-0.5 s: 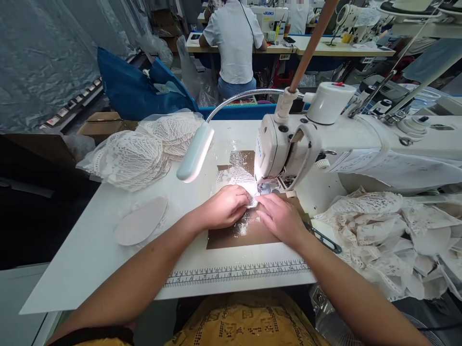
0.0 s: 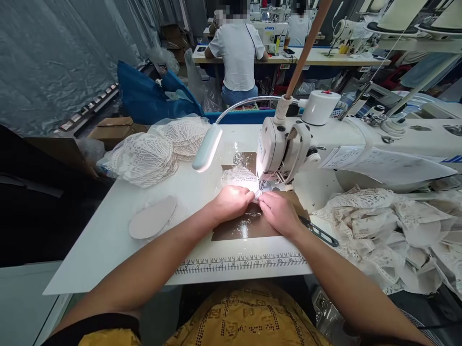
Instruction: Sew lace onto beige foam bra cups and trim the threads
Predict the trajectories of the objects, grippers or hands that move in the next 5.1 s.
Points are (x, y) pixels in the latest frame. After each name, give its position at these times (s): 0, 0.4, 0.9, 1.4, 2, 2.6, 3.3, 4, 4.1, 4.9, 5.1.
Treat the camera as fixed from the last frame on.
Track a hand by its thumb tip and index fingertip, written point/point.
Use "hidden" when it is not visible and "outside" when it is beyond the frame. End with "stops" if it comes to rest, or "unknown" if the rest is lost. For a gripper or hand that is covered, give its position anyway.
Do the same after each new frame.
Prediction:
left hand: (246, 197)/(246, 202) (250, 196)/(245, 204) (249, 202)/(250, 205) (256, 206)/(254, 202) (253, 207)/(256, 203) (249, 204)/(261, 202) (255, 202)/(261, 197) (250, 202)/(256, 202) (252, 200)/(254, 203) (258, 199)/(256, 202) (254, 202)/(257, 201)
right hand: (263, 202)/(263, 211) (256, 206)/(255, 204) (257, 203)/(259, 212) (258, 219)/(252, 219) (270, 205)/(258, 204) (272, 207)/(261, 206) (273, 204)/(262, 200) (270, 199)/(264, 195) (266, 200)/(264, 195) (263, 198)/(262, 200) (264, 198)/(262, 202)

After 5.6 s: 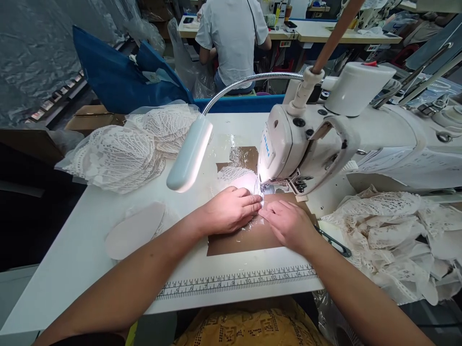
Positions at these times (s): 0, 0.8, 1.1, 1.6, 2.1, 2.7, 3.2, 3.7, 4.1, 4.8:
beige foam bra cup with white lace: (240, 186) (240, 183) (240, 182) (236, 179) (231, 172) (219, 171) (216, 171) stops
beige foam bra cup with white lace: (135, 231) (135, 231) (135, 231) (135, 231) (135, 231) (126, 260) (118, 288) (245, 242) (251, 228) (256, 229)
left hand: (256, 216)/(264, 209) (257, 207)/(262, 198) (253, 207)/(262, 201) (255, 201)/(259, 193) (247, 190)/(249, 180) (220, 195)/(221, 169) (125, 251)/(130, 251) (245, 226)/(250, 218) (249, 210)/(253, 195) (262, 217)/(264, 208)
right hand: (272, 216)/(261, 216) (275, 208)/(263, 200) (276, 209)/(263, 201) (274, 207)/(261, 196) (275, 207)/(261, 198) (275, 207)/(262, 201) (275, 207)/(262, 201) (277, 210)/(270, 215) (266, 220)/(271, 230) (268, 209)/(264, 204)

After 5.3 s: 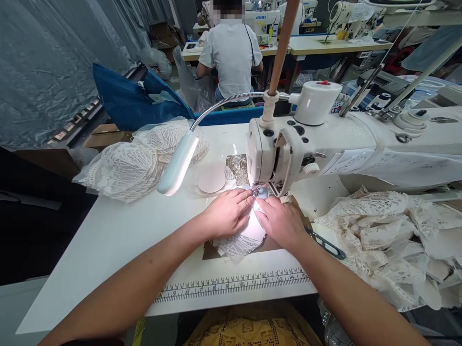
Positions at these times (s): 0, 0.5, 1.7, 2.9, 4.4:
beige foam bra cup with white lace: (242, 228) (237, 220) (238, 220) (238, 220) (234, 207)
left hand: (249, 216)/(255, 198) (248, 216)/(254, 208) (251, 218)/(255, 207) (251, 215)/(252, 210) (245, 209)/(257, 201)
right hand: (261, 209)/(258, 204) (270, 207)/(261, 201) stops

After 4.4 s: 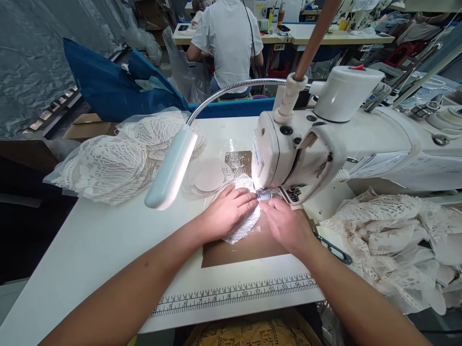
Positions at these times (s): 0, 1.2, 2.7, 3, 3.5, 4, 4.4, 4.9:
beige foam bra cup with white lace: (235, 209) (234, 197) (234, 198) (235, 197) (234, 197) (234, 197) (234, 194) (232, 190)
left hand: (248, 212)/(260, 203) (243, 208)/(234, 218) (249, 225)/(259, 209) (251, 221)/(257, 205) (248, 223)/(258, 216) (247, 226)/(258, 221) (252, 219)/(259, 210) (251, 213)/(259, 205)
right hand: (271, 212)/(259, 203) (271, 215)/(255, 207) (275, 217)/(259, 210) (274, 215)/(260, 205) (274, 222)/(258, 220) (275, 221)/(260, 219) (272, 223)/(260, 223) (276, 217)/(259, 210)

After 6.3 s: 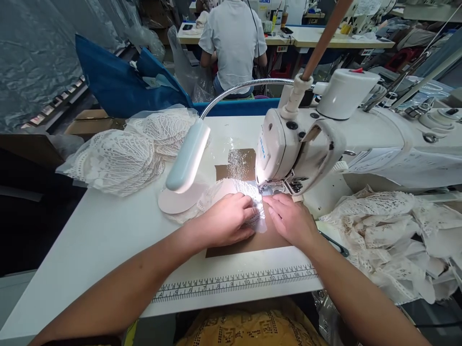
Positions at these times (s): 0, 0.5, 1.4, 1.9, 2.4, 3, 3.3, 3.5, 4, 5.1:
beige foam bra cup with white lace: (231, 204) (232, 204) (231, 202) (231, 198) (230, 192) (227, 189) (210, 191) (234, 234) (231, 236) (233, 255)
black thread snips: (331, 242) (331, 242) (331, 242) (331, 242) (331, 242) (331, 242) (331, 241) (330, 240) (329, 237) (267, 223)
left hand: (254, 230)/(256, 217) (255, 231)/(258, 215) (258, 228)/(259, 209) (255, 219)/(261, 202) (250, 201)/(258, 193) (249, 200)/(251, 185) (234, 198)/(241, 197) (246, 257)/(256, 255) (239, 220)/(241, 198) (253, 227)/(249, 233)
right hand: (275, 208)/(263, 202) (277, 210)/(268, 212) (272, 220)/(265, 221) (272, 215)/(263, 211) (273, 210)/(261, 201) (270, 209)/(259, 198) (293, 223)/(284, 212) (314, 231)/(304, 222) (320, 228)/(312, 225) (259, 226)/(251, 217)

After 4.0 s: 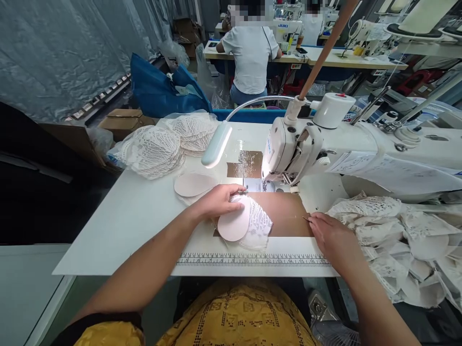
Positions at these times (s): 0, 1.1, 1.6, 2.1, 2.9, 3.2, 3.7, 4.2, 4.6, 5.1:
beige foam bra cup with white lace: (236, 220) (237, 231) (238, 237) (239, 239) (246, 232) (247, 230) (250, 226) stops
black thread snips: (322, 232) (268, 210) (267, 211) (263, 215) (270, 209) (272, 208) (274, 206) (258, 211) stops
left hand: (244, 206)/(247, 190) (256, 210)/(252, 217) (254, 217)/(254, 221) (252, 219)/(249, 225) (238, 214)/(243, 211) (237, 209)/(242, 207) (245, 210)/(241, 214) (249, 209)/(245, 214) (249, 209)/(247, 214) (249, 212)/(251, 214)
right hand: (314, 223)/(308, 221) (260, 212)/(254, 205) (259, 211)/(256, 212) (256, 219)/(254, 215) (260, 210)/(261, 217) (262, 209)/(262, 215) (266, 204)/(265, 203) (258, 214)/(252, 201) stops

